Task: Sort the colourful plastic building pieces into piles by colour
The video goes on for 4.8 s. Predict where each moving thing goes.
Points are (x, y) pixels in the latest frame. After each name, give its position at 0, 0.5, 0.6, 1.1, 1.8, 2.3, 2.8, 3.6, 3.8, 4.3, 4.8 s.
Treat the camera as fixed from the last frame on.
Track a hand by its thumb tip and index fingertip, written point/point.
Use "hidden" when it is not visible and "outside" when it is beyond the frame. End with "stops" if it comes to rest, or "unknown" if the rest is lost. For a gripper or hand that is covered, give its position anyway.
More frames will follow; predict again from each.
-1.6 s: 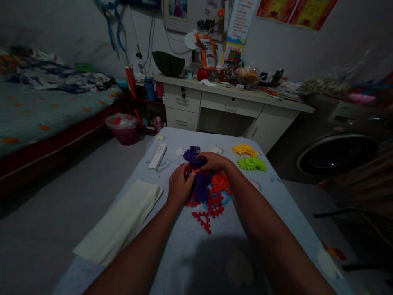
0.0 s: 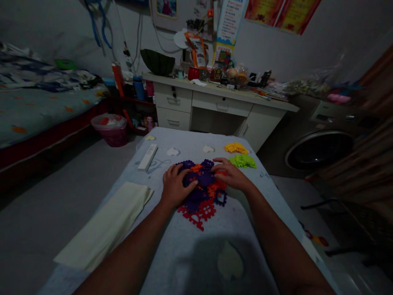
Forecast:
bunch of purple building pieces: (198, 182) (199, 200) stops
bunch of lime green building pieces: (243, 161) (233, 164) (232, 165) (223, 172) (195, 178) stops
bunch of yellow building pieces: (236, 148) (236, 148) (236, 148) (236, 148) (236, 148) (236, 148) (233, 148) (227, 161) (226, 161) (224, 162) (222, 163)
left hand: (195, 181)/(190, 171) (194, 180)/(190, 173) (194, 180)/(190, 173) (194, 178)/(189, 173) (181, 171)/(182, 166) (187, 175)/(186, 170) stops

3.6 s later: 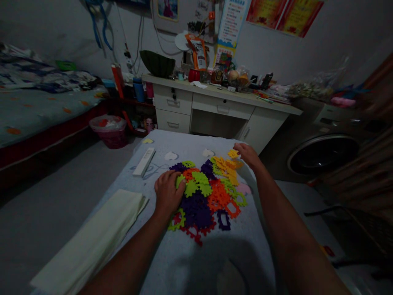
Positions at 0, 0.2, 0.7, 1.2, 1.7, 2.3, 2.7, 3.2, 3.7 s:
bunch of yellow building pieces: (227, 166) (226, 166) (225, 167) (223, 169) (217, 182) (204, 187) (204, 183) (204, 191) (208, 195)
left hand: (183, 180)/(181, 175) (183, 180)/(182, 175) (183, 181)/(182, 176) (183, 180)/(182, 175) (179, 178)/(181, 174) (197, 201)/(191, 174) (202, 197)/(190, 169) (185, 195)/(176, 170) (196, 228)/(188, 183)

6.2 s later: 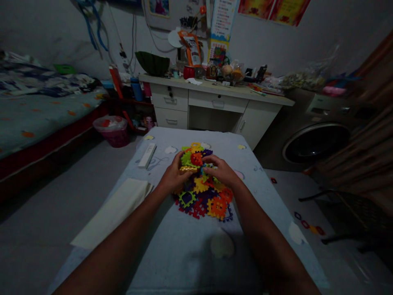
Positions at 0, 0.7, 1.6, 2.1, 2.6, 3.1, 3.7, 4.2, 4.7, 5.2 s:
heap of mixed-colour building pieces: (201, 182) (201, 182) (200, 168) (196, 173) (193, 174) (199, 183) (203, 184) (203, 183) (203, 183) (197, 185)
left hand: (193, 172)/(185, 151) (194, 212)/(193, 175) (190, 171)/(180, 149) (191, 203)/(180, 169) (191, 191)/(179, 164) (194, 177)/(180, 152) (185, 155)/(180, 152) (194, 165)/(191, 160) (201, 171)/(198, 161) (184, 183)/(172, 161)
right hand: (203, 169)/(202, 161) (215, 207)/(218, 176) (214, 157)/(211, 151) (188, 148)/(194, 140) (184, 155)/(189, 160) (190, 162)/(190, 160) (229, 185)/(227, 165) (216, 195)/(223, 165) (211, 175)/(213, 162) (200, 168)/(197, 158)

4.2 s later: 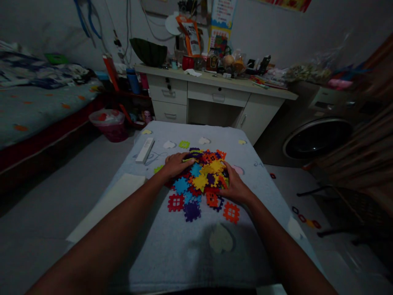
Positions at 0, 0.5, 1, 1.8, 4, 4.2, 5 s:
left hand: (193, 160)/(190, 155) (200, 167)/(197, 157) (183, 178)/(170, 156) (190, 185)/(183, 159) (180, 220)/(180, 176) (186, 211)/(182, 173) (185, 173)/(180, 161)
right hand: (215, 191)/(223, 161) (211, 171)/(212, 158) (199, 163)/(196, 153) (198, 179)/(199, 158) unknown

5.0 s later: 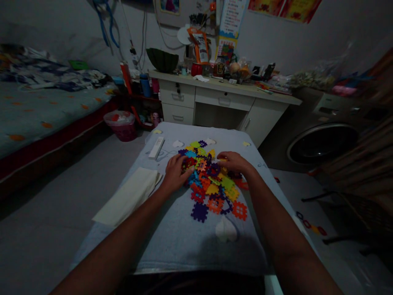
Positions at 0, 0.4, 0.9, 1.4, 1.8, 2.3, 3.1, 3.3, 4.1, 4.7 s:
heap of mixed-colour building pieces: (209, 176) (205, 178) (209, 179) (209, 176) (207, 173) (205, 174) (206, 172) (201, 174) (205, 177) (200, 179)
left hand: (193, 169)/(188, 159) (197, 190)/(190, 165) (188, 169)/(183, 158) unknown
right hand: (217, 165)/(215, 160) (208, 172)/(205, 165) (236, 206)/(238, 173) (229, 202)/(225, 175) (214, 180)/(213, 157) (220, 159)/(226, 149) (201, 144)/(202, 147) (188, 146)/(190, 140) (201, 149)/(200, 152) (198, 153)/(194, 148)

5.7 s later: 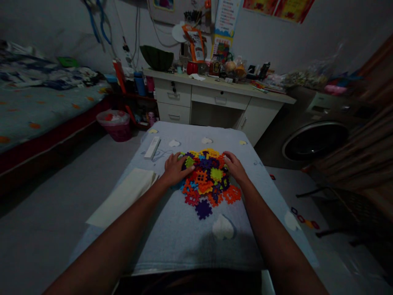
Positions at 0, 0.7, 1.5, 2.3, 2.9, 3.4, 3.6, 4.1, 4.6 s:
left hand: (193, 167)/(187, 157) (194, 212)/(187, 174) (200, 210)/(194, 178) (182, 187)/(179, 172) (193, 198)/(185, 173) (185, 186)/(184, 173) (185, 186)/(186, 176) (184, 183)/(183, 173) (183, 187)/(186, 174)
right hand: (224, 158)/(222, 154) (202, 162)/(198, 154) (203, 179)/(201, 168) (204, 174)/(204, 165) (205, 162)/(204, 162) (195, 175)/(191, 171) (195, 178)/(193, 173) (194, 184)/(191, 183) (189, 185)/(187, 177)

